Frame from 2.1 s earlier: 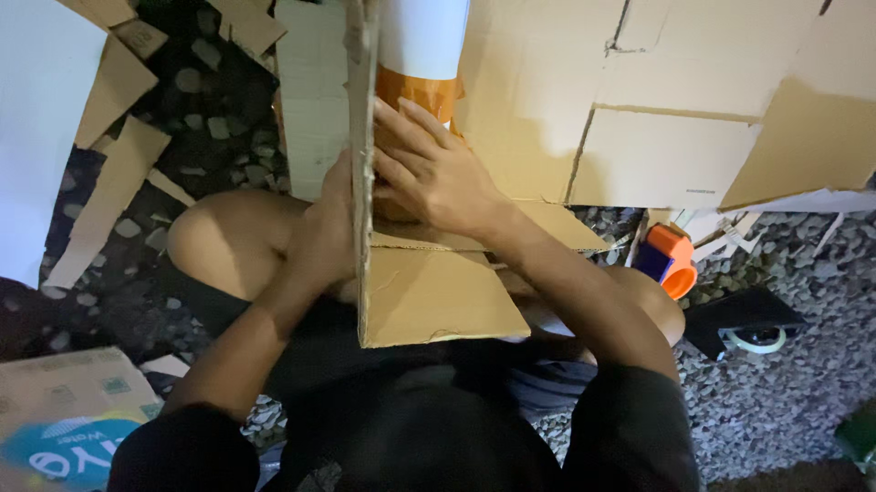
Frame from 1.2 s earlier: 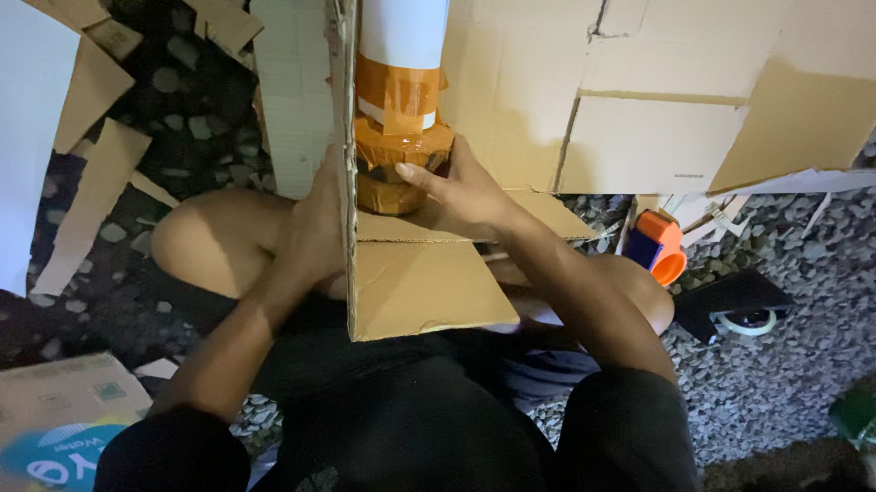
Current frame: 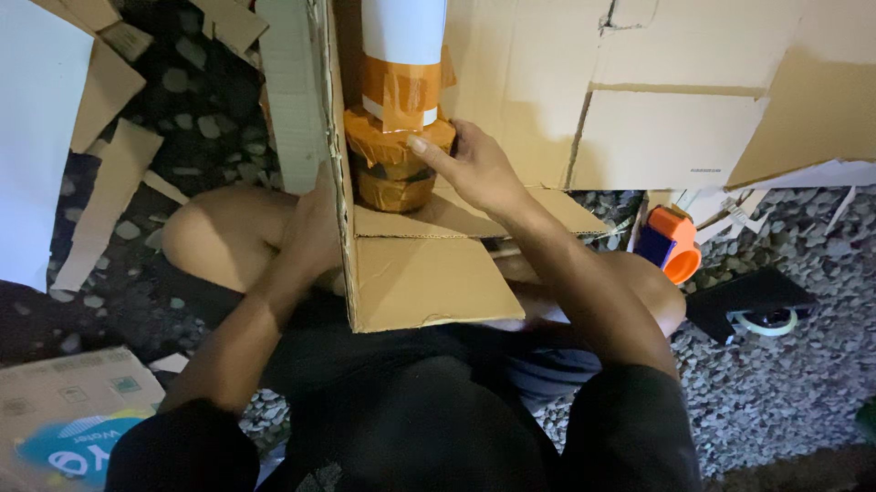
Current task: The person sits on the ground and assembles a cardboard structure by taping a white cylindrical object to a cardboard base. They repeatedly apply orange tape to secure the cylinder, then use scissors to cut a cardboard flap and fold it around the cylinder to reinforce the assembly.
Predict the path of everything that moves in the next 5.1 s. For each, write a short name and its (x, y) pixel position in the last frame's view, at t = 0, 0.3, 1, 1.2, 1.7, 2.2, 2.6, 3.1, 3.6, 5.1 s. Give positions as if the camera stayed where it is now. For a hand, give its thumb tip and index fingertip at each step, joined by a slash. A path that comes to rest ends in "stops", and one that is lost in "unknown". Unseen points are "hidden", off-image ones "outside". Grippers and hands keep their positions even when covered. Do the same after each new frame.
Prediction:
folded cardboard sheet with taped white tube: (458, 102) (458, 106) (469, 122) (452, 108) (434, 107) (447, 105) (479, 120) (486, 128) (500, 147) (510, 158)
yellow-handled scissors: hidden hidden hidden hidden hidden hidden hidden (737, 426) (687, 373) (647, 355)
left hand: (383, 218)/(337, 155) (378, 213)/(344, 167) (376, 220)/(344, 185) (373, 212)/(344, 181) (371, 200)/(349, 181) (372, 204)/(351, 188) (384, 214)/(361, 196) (407, 251)/(388, 233) (433, 259)/(418, 243) (431, 278)/(404, 247)
right hand: (414, 144)/(434, 127) (424, 154)/(453, 117) (473, 259)/(451, 232) (469, 249)/(444, 212) (451, 233)/(429, 187) (457, 231)/(436, 200) (474, 254)/(462, 224) (617, 372)/(648, 359) (660, 365)/(680, 367) (574, 274)/(603, 254)

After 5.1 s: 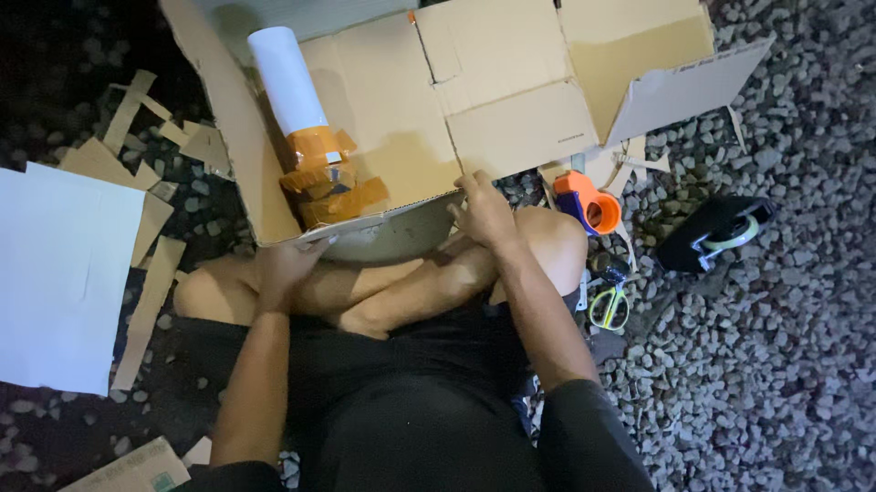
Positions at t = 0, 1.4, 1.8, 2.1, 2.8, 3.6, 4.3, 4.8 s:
yellow-handled scissors: (613, 295) (613, 295) (613, 295) (606, 286) (646, 200) (467, 141) (465, 150) (458, 140)
left hand: (334, 234)/(316, 224) (328, 226)/(304, 211) (334, 225)/(309, 206) (329, 225)/(303, 207) (319, 219)/(292, 202) unknown
right hand: (448, 206)/(457, 181) (452, 199)/(463, 169) (614, 267)/(637, 257) (585, 286)/(609, 274) (613, 208)/(624, 183) (445, 118)/(459, 163) (441, 133)/(464, 174) (435, 122)/(457, 162)

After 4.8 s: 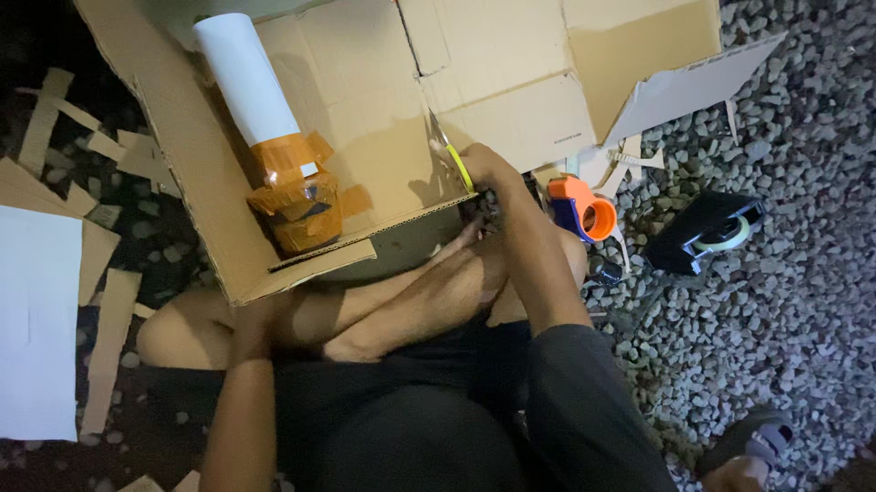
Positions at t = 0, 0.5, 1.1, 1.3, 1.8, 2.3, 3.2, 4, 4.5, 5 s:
folded cardboard sheet with taped white tube: hidden hidden (318, 142) (318, 142) (314, 138) (305, 144) (301, 156) (302, 152) (306, 148) (303, 144)
yellow-handled scissors: (450, 153) (458, 156) (475, 160) (480, 162) (496, 163) (499, 159) (553, 171) (481, 207) (487, 199) (493, 188)
right hand: (426, 142)/(451, 180) (437, 144)/(461, 189) (451, 144)/(470, 189) (457, 146)/(475, 187) (463, 151)/(477, 192) (470, 147)/(488, 189) (540, 189)/(551, 199) (466, 219)/(471, 225) (471, 211)/(462, 216) (478, 192)/(459, 207)

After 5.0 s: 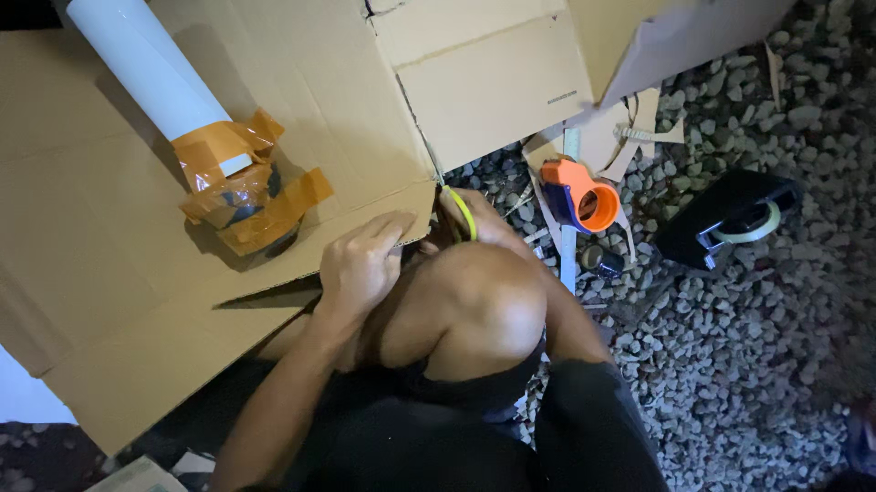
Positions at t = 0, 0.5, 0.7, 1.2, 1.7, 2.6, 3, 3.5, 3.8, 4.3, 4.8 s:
folded cardboard sheet with taped white tube: (219, 150) (205, 151) (206, 150) (206, 152) (203, 156) (188, 164) (194, 161) (193, 161) (190, 159) (190, 163) (183, 165)
yellow-handled scissors: (448, 194) (446, 183) (442, 171) (500, 208) (474, 176) (439, 153) (438, 149) (436, 150) (434, 148) (450, 168) (428, 129)
right hand: (438, 193)/(420, 208) (436, 177)/(427, 199) (431, 167)/(429, 195) (498, 213)/(498, 230) (464, 158)/(477, 207) (425, 147)/(442, 186) (422, 146)/(442, 186) (417, 148)/(438, 188) (412, 149)/(438, 188) (436, 155)/(448, 203) (405, 120)/(424, 165)

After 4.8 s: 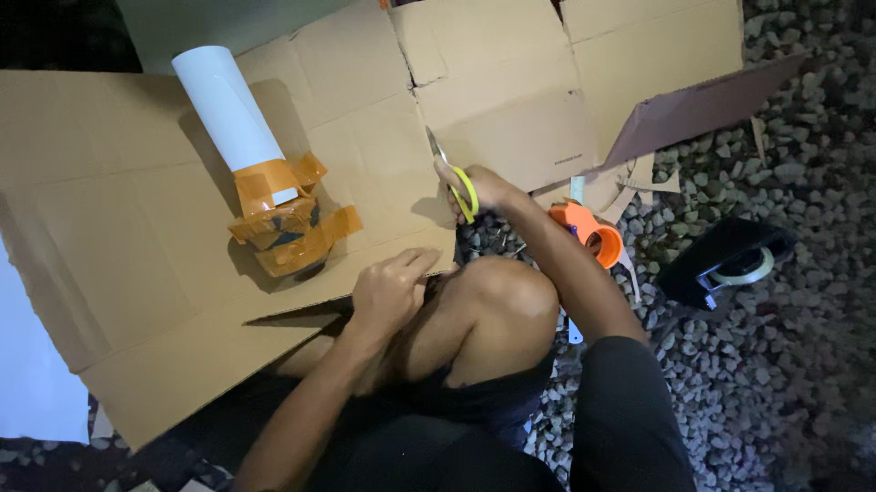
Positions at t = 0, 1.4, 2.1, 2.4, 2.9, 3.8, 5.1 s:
folded cardboard sheet with taped white tube: (260, 187) (261, 180) (264, 185) (309, 212) (372, 226) (235, 229) (225, 211)
yellow-handled scissors: (450, 172) (434, 147) (518, 165) (596, 292) (600, 333) stops
left hand: (419, 274)/(437, 251) (419, 279)/(436, 255) (428, 287)/(438, 258) (418, 384)/(415, 358) (492, 344)/(485, 308) (60, 349)/(75, 326) (144, 265)/(129, 255)
right hand: (436, 162)/(449, 201) (406, 131)/(430, 161) (510, 184)/(524, 179) (598, 308)/(615, 300) (589, 351)/(621, 328) (392, 295)/(385, 292) (218, 358)/(209, 341)

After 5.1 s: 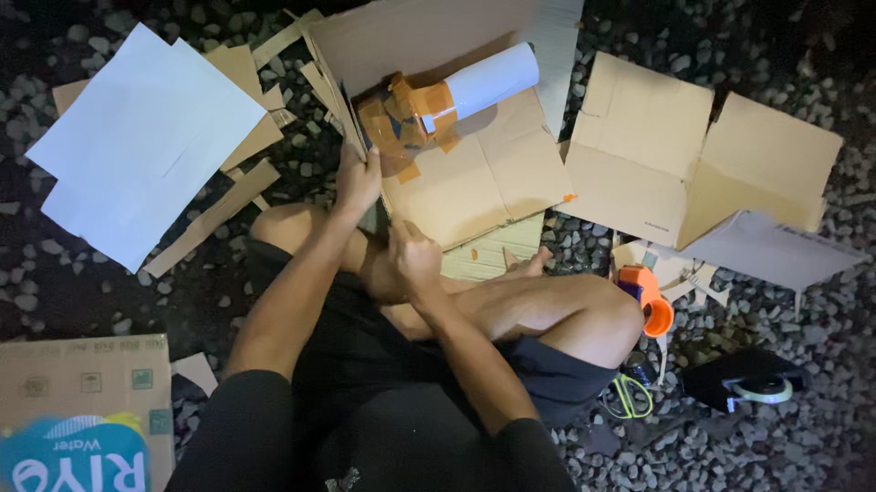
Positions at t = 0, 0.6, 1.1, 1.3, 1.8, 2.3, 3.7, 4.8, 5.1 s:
folded cardboard sheet with taped white tube: (438, 123) (440, 112) (440, 105) (442, 101) (439, 103) (438, 97) (460, 110) (457, 106) (455, 104)
left hand: (383, 123)/(366, 114) (389, 110)/(388, 116) (388, 115)/(382, 117) (389, 113)/(379, 112) (388, 115)/(377, 122) (388, 111)/(379, 111) (397, 93)/(384, 83) (385, 87)/(374, 85) (382, 89)/(369, 89)
right hand: (386, 220)/(388, 204) (397, 152)/(400, 122) (419, 125)/(454, 101) (419, 106)/(460, 82) (414, 125)/(438, 95) (390, 130)/(402, 102) (515, 260)/(519, 254) (495, 255)/(501, 250) (496, 258)/(504, 253)

